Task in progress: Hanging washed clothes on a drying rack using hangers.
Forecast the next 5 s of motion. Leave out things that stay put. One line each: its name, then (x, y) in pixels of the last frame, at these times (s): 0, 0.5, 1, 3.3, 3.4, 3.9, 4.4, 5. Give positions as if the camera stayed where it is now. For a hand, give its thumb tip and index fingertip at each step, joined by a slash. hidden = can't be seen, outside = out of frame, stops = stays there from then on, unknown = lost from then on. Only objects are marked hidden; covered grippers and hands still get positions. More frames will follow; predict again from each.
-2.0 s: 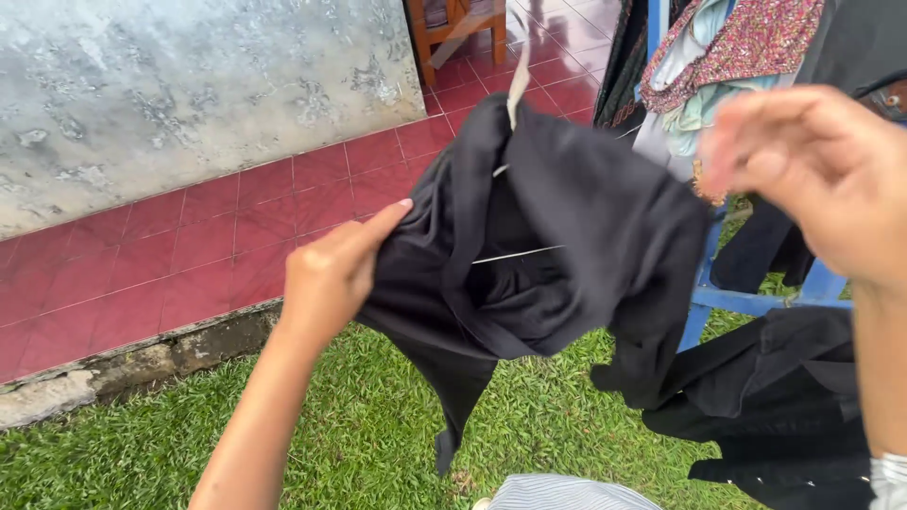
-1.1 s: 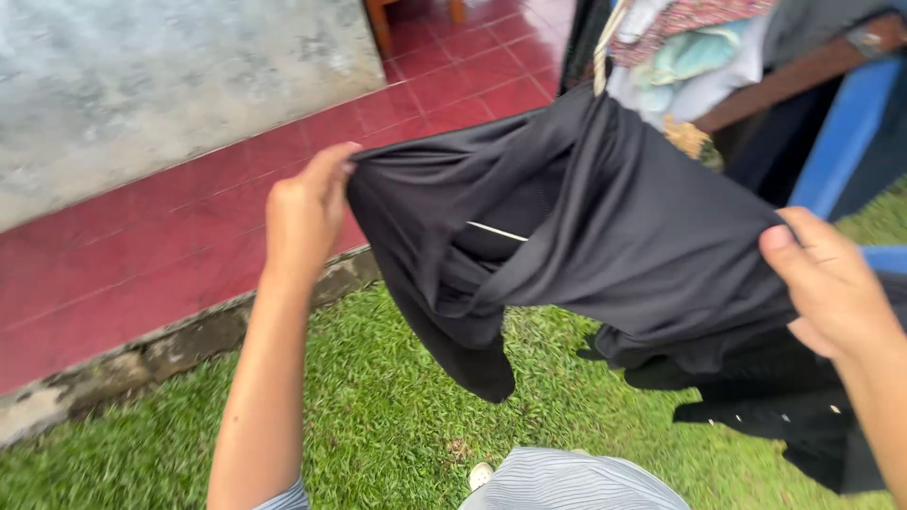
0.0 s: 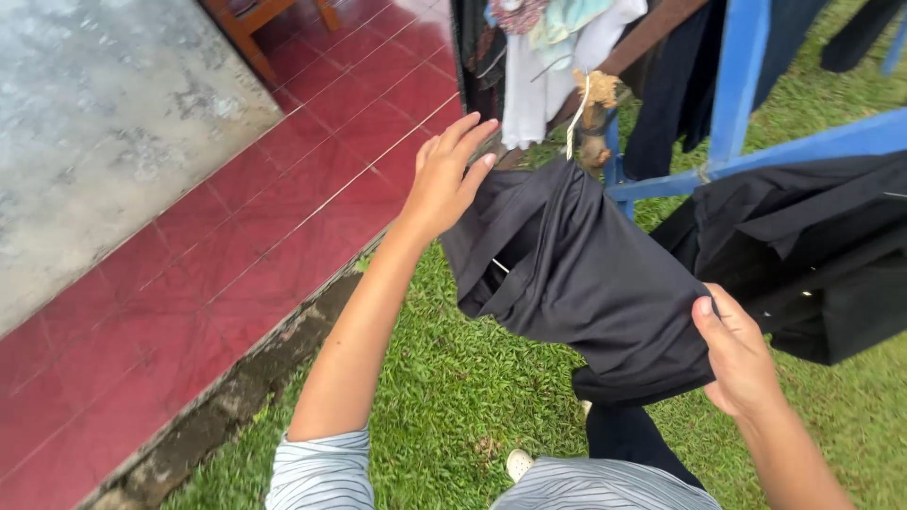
black top on a white hanger: (581, 276) (648, 231) (674, 183) (742, 133) (728, 137) (711, 187) (716, 191) (742, 223)
left hand: (489, 160)/(493, 124) outside outside outside outside (627, 108)/(630, 99) (604, 156)/(600, 144) (650, 262)/(623, 264)
right hand: (702, 301)/(673, 290) (774, 262)/(739, 249) (809, 240)/(771, 235) (835, 212)/(805, 207) (813, 221)/(791, 218) (817, 305)/(829, 297) (824, 299)/(838, 288) (896, 304)/(882, 294)

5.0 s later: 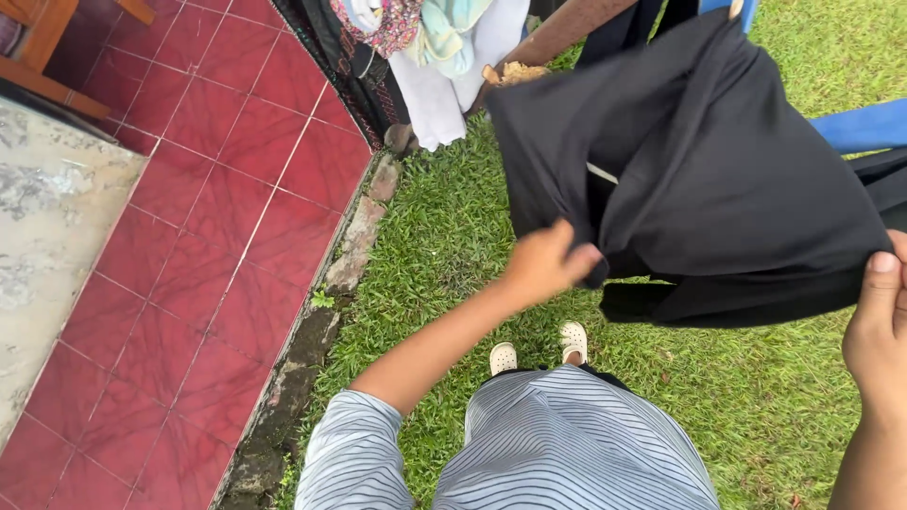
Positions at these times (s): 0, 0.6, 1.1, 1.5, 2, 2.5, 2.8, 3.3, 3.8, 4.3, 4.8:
black top on a white hanger: (687, 170) (659, 150) (680, 167) (680, 162) (694, 167) (661, 129) (718, 201) stops
left hand: (595, 250)/(564, 251) (480, 84)/(486, 80) (399, 28)/(399, 12) (421, 54)/(422, 57) (507, 124)/(515, 101) (540, 28)/(550, 8) (521, 25)/outside (551, 245)/(517, 210) (535, 350)/(525, 343) (586, 359)/(580, 341) (584, 341)/(573, 328)
right hand: (890, 256)/(867, 236) (859, 201)/(863, 157) unknown

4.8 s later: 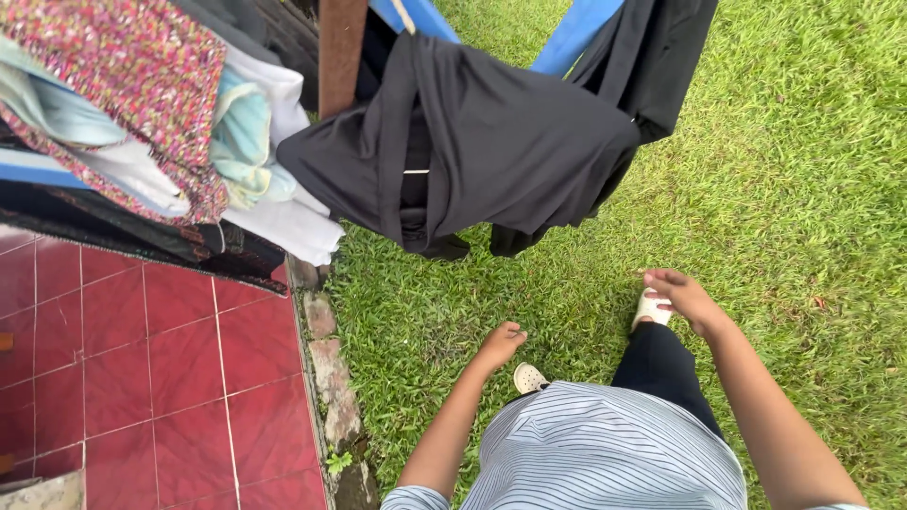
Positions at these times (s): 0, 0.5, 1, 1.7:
left hand: (529, 336)/(519, 331) (592, 262)/(581, 262) (607, 194)/(598, 185) (644, 174)/(647, 163)
right hand: (640, 277)/(645, 276) (646, 148)/(639, 150) (666, 1)/outside (567, 66)/(548, 55)

